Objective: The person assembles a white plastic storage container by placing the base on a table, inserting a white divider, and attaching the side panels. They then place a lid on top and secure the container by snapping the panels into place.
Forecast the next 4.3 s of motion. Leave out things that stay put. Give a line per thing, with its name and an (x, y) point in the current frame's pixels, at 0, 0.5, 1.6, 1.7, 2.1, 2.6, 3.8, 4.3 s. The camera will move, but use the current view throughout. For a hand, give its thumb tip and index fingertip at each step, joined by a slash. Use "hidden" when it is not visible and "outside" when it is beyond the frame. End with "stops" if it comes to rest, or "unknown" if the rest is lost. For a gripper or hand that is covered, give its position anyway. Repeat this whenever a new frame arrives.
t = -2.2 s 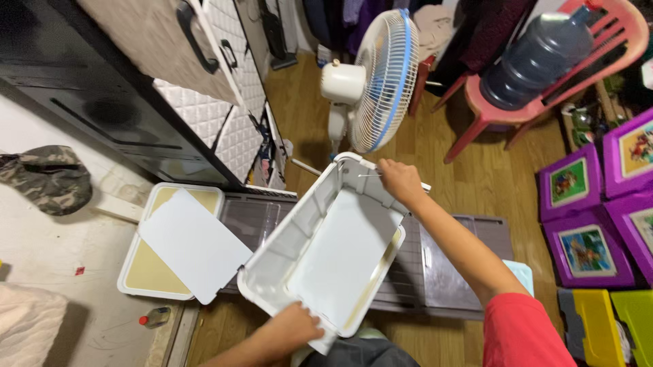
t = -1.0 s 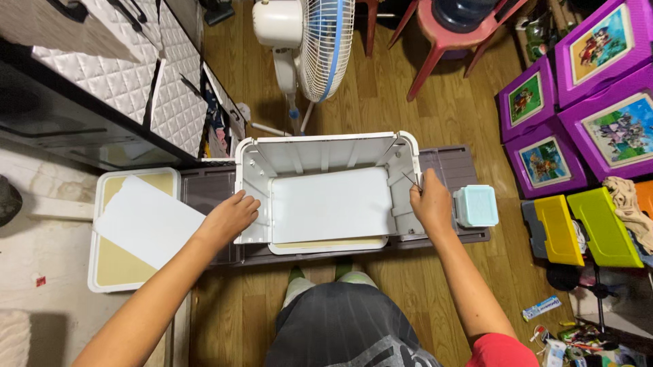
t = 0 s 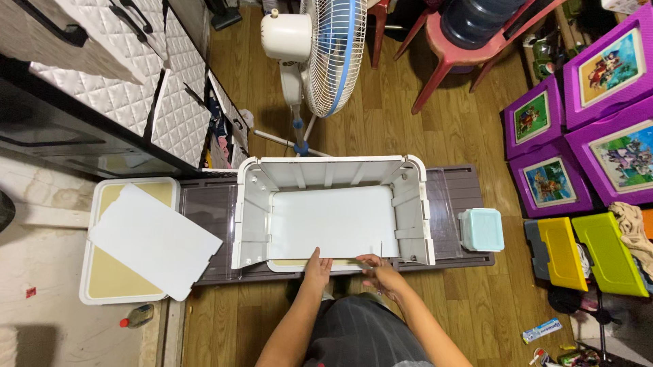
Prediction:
flat white divider panel: (333, 223) (329, 223) (330, 222) (329, 222) (329, 224) (334, 233) (386, 259) (327, 254)
curved white side panel: (413, 212) (413, 212) (413, 212) (413, 212) (416, 213) (414, 211) (400, 193) (400, 193)
thin metal pin: (382, 250) (379, 247) hidden hidden (423, 195) (420, 196) (522, 246) (473, 230)
left hand: (317, 242)/(321, 243) (315, 247)/(314, 247) (307, 242)/(314, 243) (306, 241)/(313, 243) (306, 245)/(312, 247) (301, 251)/(306, 250) (322, 288)/(324, 275) (162, 303)/(202, 267)
right hand: (368, 273)/(358, 259) (368, 264)/(362, 254) (385, 258)/(375, 256) (420, 235)/(414, 230) (420, 206)/(428, 192) (419, 204)/(428, 192) (472, 257)/(466, 231) (441, 243)/(433, 218)

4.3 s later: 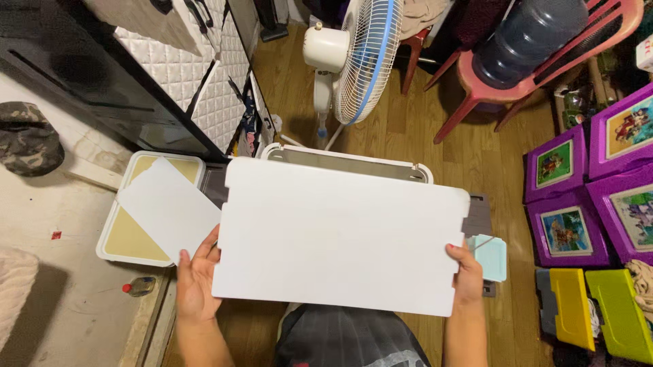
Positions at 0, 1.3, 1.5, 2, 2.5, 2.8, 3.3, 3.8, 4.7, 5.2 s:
flat white divider panel: (340, 236) (147, 211) (170, 195) (201, 211) (211, 215) (208, 211) (198, 200) stops
curved white side panel: (420, 173) (420, 173) (420, 173) (420, 173) (420, 173) (420, 173) (420, 173) (420, 173) (443, 217) (439, 212)
curved white side panel: (269, 152) (269, 152) (269, 152) (269, 152) (269, 152) (269, 152) (269, 152) (269, 152) (279, 188) (282, 186)
thin metal pin: (483, 243) (217, 175) (249, 173) (272, 198) (281, 208) hidden hidden hidden hidden hidden
left hand: (183, 248)/(224, 226) (100, 291)/(109, 281) (115, 261)/(123, 255) (145, 231)/(151, 232) (166, 231)/(158, 235) (155, 227)/(149, 233) (212, 186)/(216, 180) (277, 178)/(265, 158) (264, 168)/(262, 144) (270, 165)/(267, 141)
right hand: (450, 249)/(445, 227) (224, 181)/(234, 157) (244, 178)/(252, 166) (266, 206)/(273, 204) (272, 211)/(274, 212) (261, 209)/(264, 205) (266, 186)/(260, 177) (411, 225)/(414, 218) (456, 206)/(464, 203) (452, 205)/(461, 199)

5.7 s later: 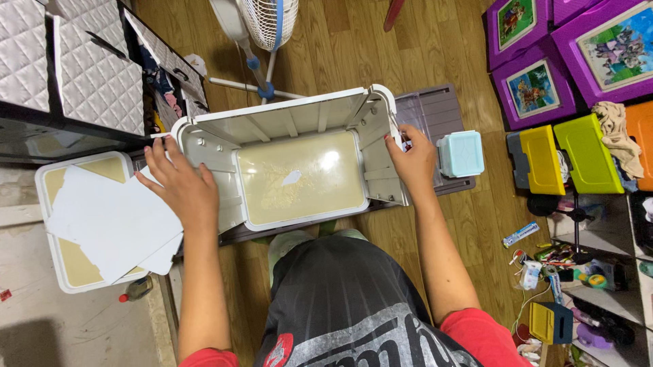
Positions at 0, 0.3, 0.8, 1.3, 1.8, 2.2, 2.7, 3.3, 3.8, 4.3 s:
large square ribbed white panel: (284, 119) (284, 119) (284, 119) (284, 119) (284, 119) (284, 119) (284, 119) (284, 119) (284, 119) (302, 156)
curved white side panel: (381, 151) (379, 149) (386, 149) (384, 137) (388, 137) (393, 144) (393, 144) (393, 144) (394, 151) (398, 161)
curved white side panel: (212, 173) (216, 187) stops
left hand: (202, 166)/(168, 137) (278, 174)/(264, 144) (355, 208)/(353, 177) (358, 207)/(353, 174) (358, 208)/(351, 173) (359, 210)/(350, 174) (347, 199)/(349, 176) (354, 185)/(355, 163) (352, 162)/(350, 140) (352, 172)/(348, 152)
right hand: (388, 137)/(398, 127) (387, 159)/(401, 144) (398, 176)/(407, 165) (398, 166)/(402, 146) (393, 169)/(399, 146) (405, 161)/(403, 164) (366, 177)/(369, 175) (403, 103)/(388, 104) (390, 116)/(393, 109) (411, 129)/(410, 119)

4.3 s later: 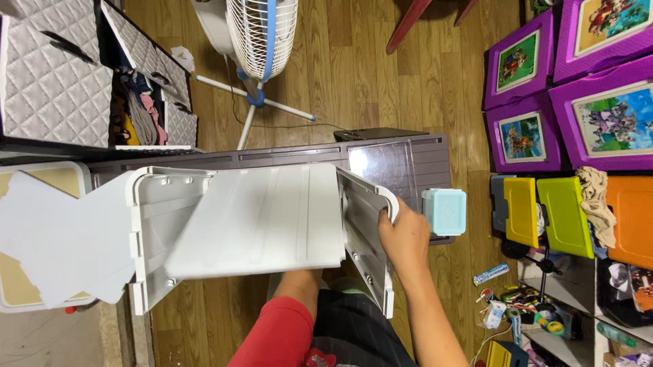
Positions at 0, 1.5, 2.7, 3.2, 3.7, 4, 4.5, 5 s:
large square ribbed white panel: (260, 219) (241, 236) (251, 262) outside outside outside outside outside
left hand: (327, 213)/(327, 192) (310, 231)/(302, 215) (174, 292)/(189, 270) outside outside outside outside outside
right hand: (384, 210)/(386, 196) (314, 256)/(289, 231) (369, 238)/(365, 220) (355, 281)/(351, 253) outside outside outside outside

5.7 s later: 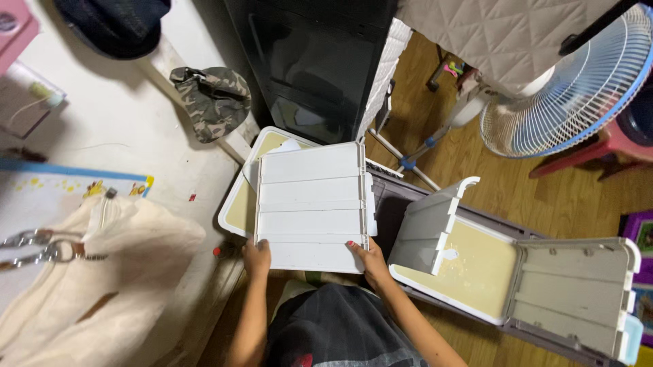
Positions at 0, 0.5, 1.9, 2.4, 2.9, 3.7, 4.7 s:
large square ribbed white panel: (311, 208) (321, 204) (332, 192) stops
curved white side panel: (573, 296) (573, 296) (573, 296) (573, 296) (568, 288) (584, 313) (556, 285)
left hand: (266, 238)/(251, 236) (273, 231)/(266, 217) (484, 317)/(493, 313) (445, 303)/(446, 277) (440, 282)/(453, 254) (433, 287)/(451, 256) (504, 256)/(506, 265)
right hand: (350, 243)/(349, 237) (357, 228)/(356, 231) outside/(510, 349) (615, 362)/(621, 350) (570, 281)/(588, 280) (589, 319)/(594, 327) (557, 336)/(552, 322)

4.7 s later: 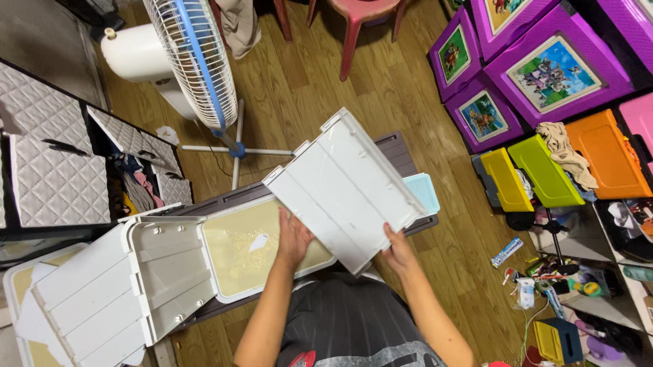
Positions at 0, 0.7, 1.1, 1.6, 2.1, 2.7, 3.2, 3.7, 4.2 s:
curved white side panel: (345, 191) (315, 188) (348, 197) (336, 220) (361, 205) (362, 201) (356, 192) stops
left hand: (284, 209)/(309, 203) (319, 207)/(297, 191) (291, 212)/(299, 209) (309, 229)/(293, 228) (338, 208)/(322, 206) (339, 225)/(328, 211) (294, 249)/(284, 242) (189, 324)/(185, 313) (147, 324)/(140, 304)
right hand: (385, 225)/(384, 211) (360, 247)/(355, 226) (405, 235)/(395, 215) (369, 243)/(369, 234) (391, 229)/(400, 224) (392, 230)/(403, 227) (386, 229)/(402, 234) (322, 236)/(327, 235) (248, 282)/(239, 255)

